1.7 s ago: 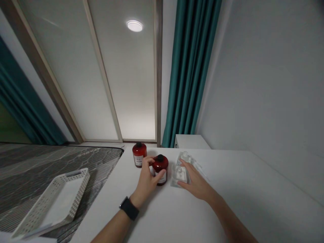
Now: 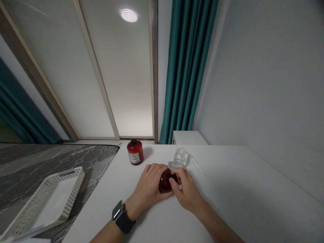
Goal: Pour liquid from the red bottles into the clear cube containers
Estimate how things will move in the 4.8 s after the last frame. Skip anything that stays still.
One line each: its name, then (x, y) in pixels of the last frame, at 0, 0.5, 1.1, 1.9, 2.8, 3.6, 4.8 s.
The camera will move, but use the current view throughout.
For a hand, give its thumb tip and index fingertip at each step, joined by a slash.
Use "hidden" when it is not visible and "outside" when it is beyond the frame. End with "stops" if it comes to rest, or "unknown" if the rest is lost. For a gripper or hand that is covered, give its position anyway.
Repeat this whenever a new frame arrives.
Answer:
red bottle with white label: (165, 181) (165, 181) (165, 181) (164, 181) (159, 174) (155, 169) (149, 170)
clear cube container: (175, 165) (175, 165) (175, 165) (175, 165) (175, 165) (175, 165) (174, 176)
small black bottle cap: (174, 178) (174, 179) (174, 178) (174, 178) (202, 158) hidden (200, 161)
left hand: (170, 187)/(170, 170) (170, 188)/(171, 170) (170, 187)/(169, 170) (169, 188)/(169, 170) (165, 181)/(162, 162) (160, 173)/(156, 157) (148, 165)/(148, 154)
right hand: (173, 180)/(171, 175) (173, 184)/(169, 178) (174, 184)/(170, 178) (171, 179)/(170, 177) (202, 159)/(201, 153) (198, 158)/(194, 155) (172, 178)/(173, 159)

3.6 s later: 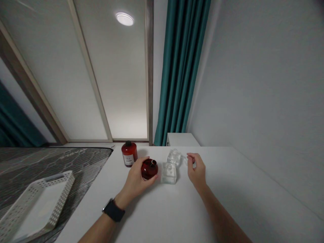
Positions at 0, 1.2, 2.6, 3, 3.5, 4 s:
red bottle with white label: (149, 169) (143, 171) (148, 172) (148, 173) (146, 169) (145, 175)
left hand: (154, 173)/(150, 158) (142, 166)/(142, 156) (153, 175)/(147, 159) (154, 176)/(148, 159) (151, 180)/(152, 157) (149, 186)/(150, 164)
right hand: (190, 158)/(186, 155) (165, 178)/(167, 159) (160, 183)/(166, 162) (159, 180)/(168, 159) (159, 180)/(169, 156) (159, 182)/(167, 156)

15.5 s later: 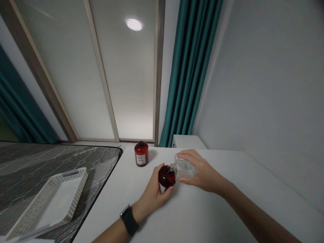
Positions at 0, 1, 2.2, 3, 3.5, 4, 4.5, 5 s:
red bottle with white label: (167, 178) (167, 179) (168, 181) (168, 183) (169, 185) stops
left hand: (170, 186)/(165, 165) (171, 188)/(165, 166) (172, 190)/(167, 167) (173, 191)/(168, 167) (173, 192)/(169, 167) (174, 193)/(169, 168) stops

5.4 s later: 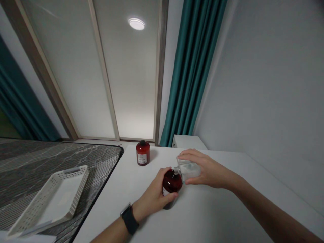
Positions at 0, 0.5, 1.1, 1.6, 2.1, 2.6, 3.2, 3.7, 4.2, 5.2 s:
right hand: (185, 184)/(176, 160) (185, 184)/(176, 160) (186, 184)/(176, 162) (187, 184)/(178, 163) (188, 183)/(178, 164) (189, 183)/(178, 163) (188, 182)/(178, 164) (191, 180)/(178, 164) (196, 178)/(180, 164) (196, 176)/(180, 164)

